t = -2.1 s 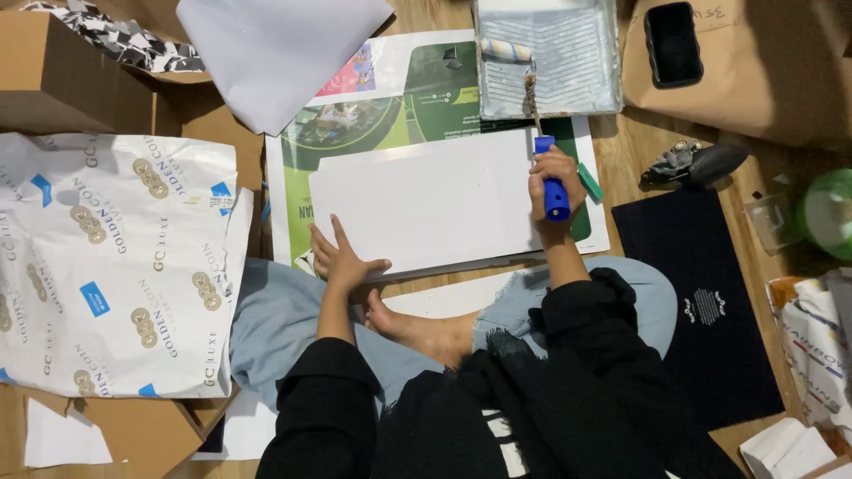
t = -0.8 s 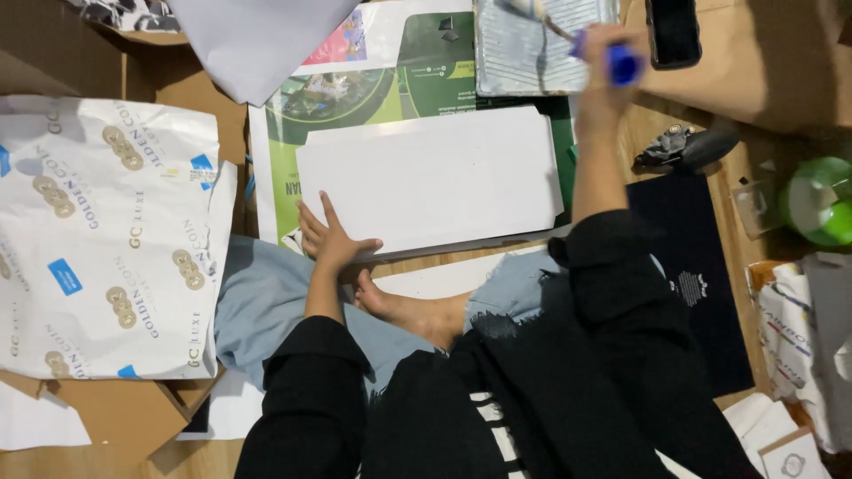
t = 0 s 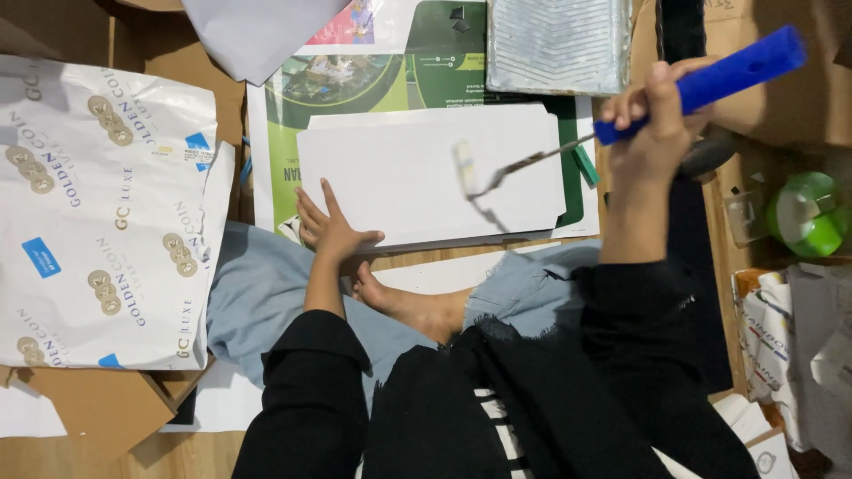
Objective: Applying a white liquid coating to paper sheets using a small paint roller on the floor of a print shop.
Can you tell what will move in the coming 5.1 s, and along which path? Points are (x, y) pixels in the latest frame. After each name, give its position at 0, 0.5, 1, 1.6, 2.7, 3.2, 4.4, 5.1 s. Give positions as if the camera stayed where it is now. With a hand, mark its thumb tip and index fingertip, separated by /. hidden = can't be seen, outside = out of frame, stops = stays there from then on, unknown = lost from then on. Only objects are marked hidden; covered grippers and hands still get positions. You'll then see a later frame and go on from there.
small paint roller with blue handle: (602, 133) (610, 111) (623, 95) (705, 122) (617, 217) (758, 215) (740, 229) (520, 220)
left hand: (385, 234)/(319, 180) (377, 243)/(311, 187) (375, 241)/(310, 185) (375, 240)/(307, 184) (374, 240)/(312, 180) (373, 238)/(311, 183) (374, 238)/(311, 186) (305, 209)/(308, 211)
right hand: (653, 65)/(665, 81) (666, 49)/(682, 63) (674, 44)/(675, 63) (781, 89)/(802, 98) (673, 182)/(694, 190) (835, 184)/(842, 201) (810, 198)/(824, 209) (561, 181)/(581, 183)

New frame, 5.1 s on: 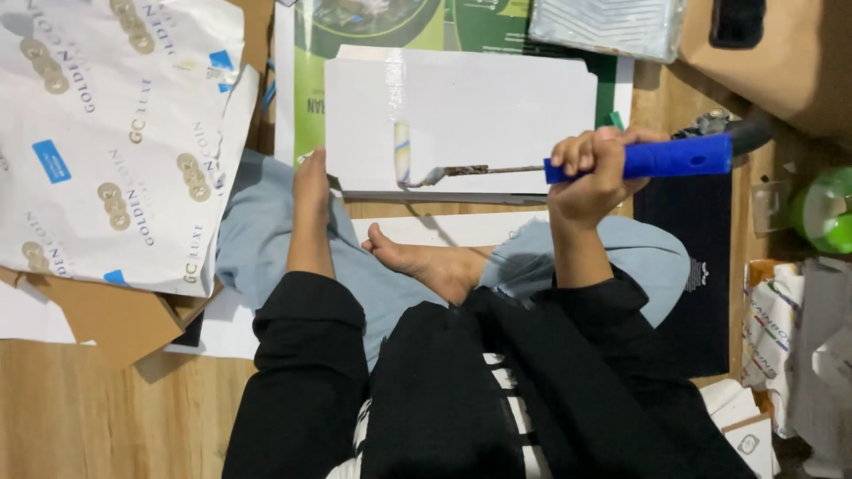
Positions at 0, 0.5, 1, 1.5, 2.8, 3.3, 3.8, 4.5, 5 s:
small paint roller with blue handle: (550, 169) (568, 189) (586, 177) (441, 137) (435, 56) (482, 38) (507, 72) (417, 113) (413, 127)
left hand: (321, 143)/(323, 147) (313, 143)/(325, 146) (303, 138)/(321, 150) (249, 144)/(277, 142) (277, 125)/(265, 145) (301, 138)/(267, 152) (268, 132)/(293, 121) (274, 134)/(282, 129) (301, 128)/(308, 131)
right hand: (601, 130)/(622, 134) (615, 158)/(621, 182) (646, 140)/(659, 151) (480, 77)/(495, 92) outside/(500, 4) outside (565, 33)/(568, 34) (439, 140)/(448, 144) (426, 151)/(435, 153)

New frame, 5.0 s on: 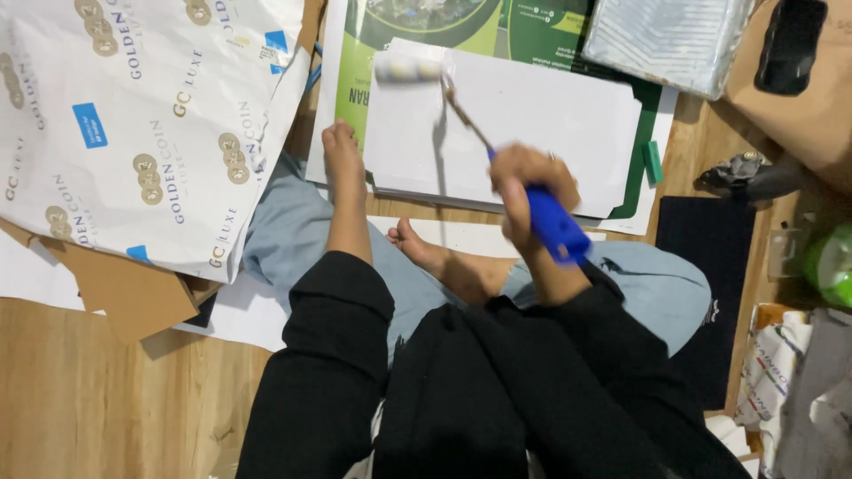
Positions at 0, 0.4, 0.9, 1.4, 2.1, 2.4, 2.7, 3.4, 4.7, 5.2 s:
small paint roller with blue handle: (494, 156) (526, 187) (554, 226) (573, 235) (658, 210) (661, 206) (691, 235) (717, 280) outside outside
left hand: (342, 123)/(346, 127) (354, 122)/(359, 129) (353, 117)/(357, 125) (360, 127)/(369, 138) (367, 127)/(365, 134) (364, 130)/(366, 139) (370, 131)/(363, 138) (369, 132)/(365, 136) (357, 142)/(360, 151) (361, 139)/(358, 140)
right hand: (505, 182)/(511, 183) (532, 217)/(534, 221) (559, 253)/(565, 260) (579, 266)/(589, 272) (679, 225)/(667, 246) (672, 224)/(677, 231) (730, 230)/(739, 244) (759, 294)/(768, 302) outside outside

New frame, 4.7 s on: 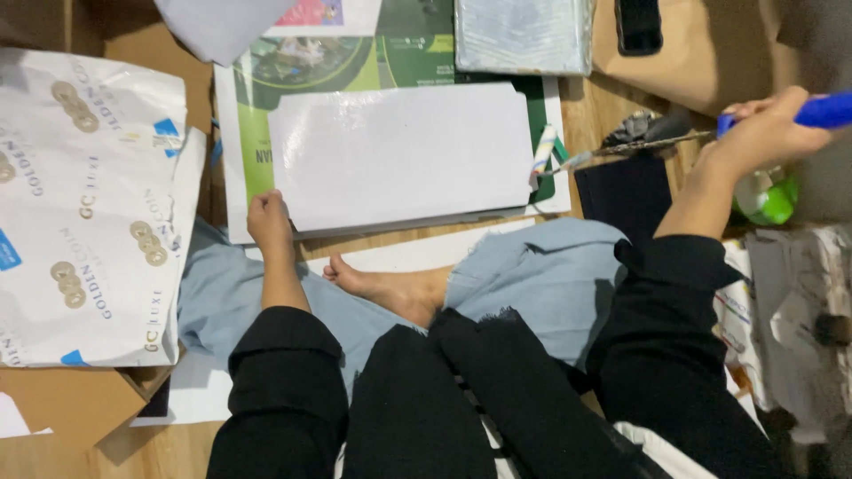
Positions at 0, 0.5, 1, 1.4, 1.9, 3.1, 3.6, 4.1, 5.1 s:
small paint roller with blue handle: (722, 128) (704, 103) (648, 103) (472, 66) (541, 70) (584, 144) stops
left hand: (274, 193)/(280, 200) (281, 190)/(280, 191) (277, 193)/(277, 190) (283, 187)/(278, 188) (279, 186)/(280, 189) (279, 181)/(271, 187) (276, 181)/(270, 181) (285, 172)/(272, 170) (293, 176)/(272, 175)
right hand: (792, 96)/(809, 105) (767, 100)/(741, 95) (715, 126)/(714, 137) (536, 16)/(509, 47) (606, 6)/(604, 30) (528, 140)/(536, 145) (521, 151)/(535, 154) (517, 150)/(532, 153) (513, 154)/(529, 151)

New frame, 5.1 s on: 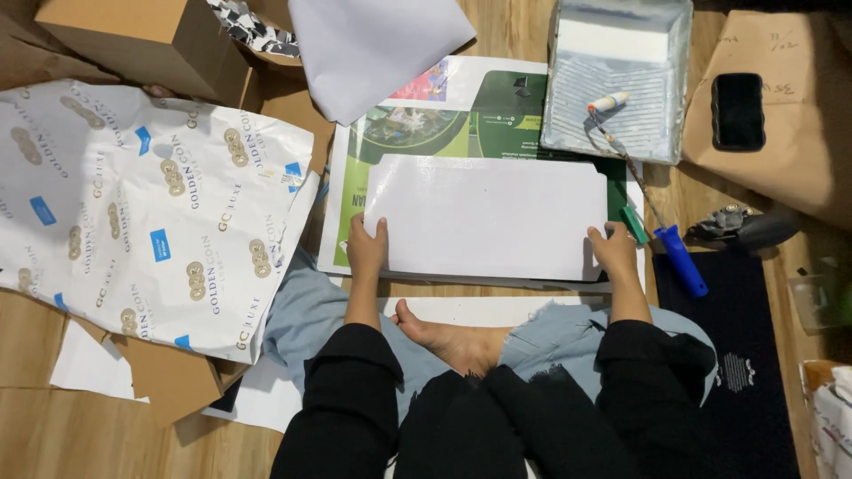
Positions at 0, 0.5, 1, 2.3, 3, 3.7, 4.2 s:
right hand: (590, 229)/(608, 228) (599, 224)/(620, 216) (447, 310)/(455, 312) (427, 324)/(434, 315) (427, 322)/(434, 314) stops

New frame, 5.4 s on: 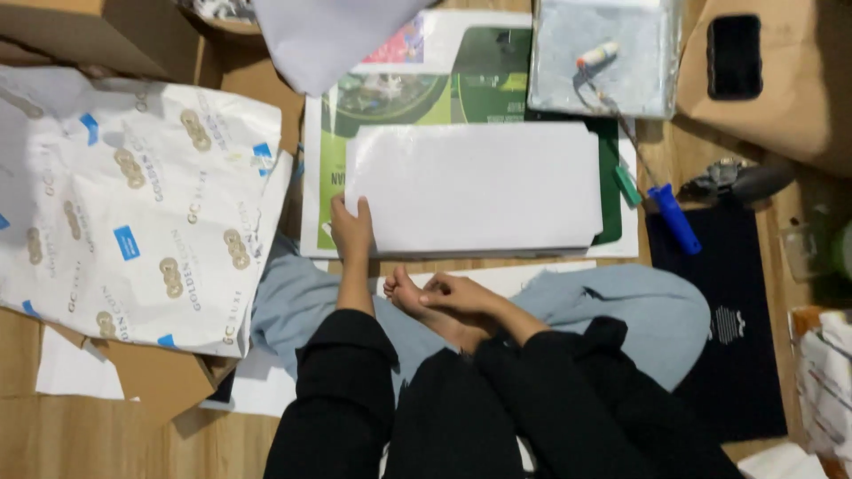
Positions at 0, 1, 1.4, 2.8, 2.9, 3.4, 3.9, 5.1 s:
white paper sheet with notched corners: (474, 188) (461, 194) stops
left hand: (361, 199)/(346, 197) (348, 210)/(337, 194) (339, 211)/(329, 198) (336, 217)/(328, 203) (337, 217)/(329, 203) (341, 217)/(332, 202) (339, 217)/(330, 202) (346, 209)/(334, 203)
right hand: (418, 301)/(424, 289) (472, 238)/(437, 270) (491, 238)/(470, 256) (603, 212)/(602, 203) (603, 213)/(602, 203) (600, 215)/(600, 203) (593, 216)/(596, 205) (589, 214)/(593, 205)

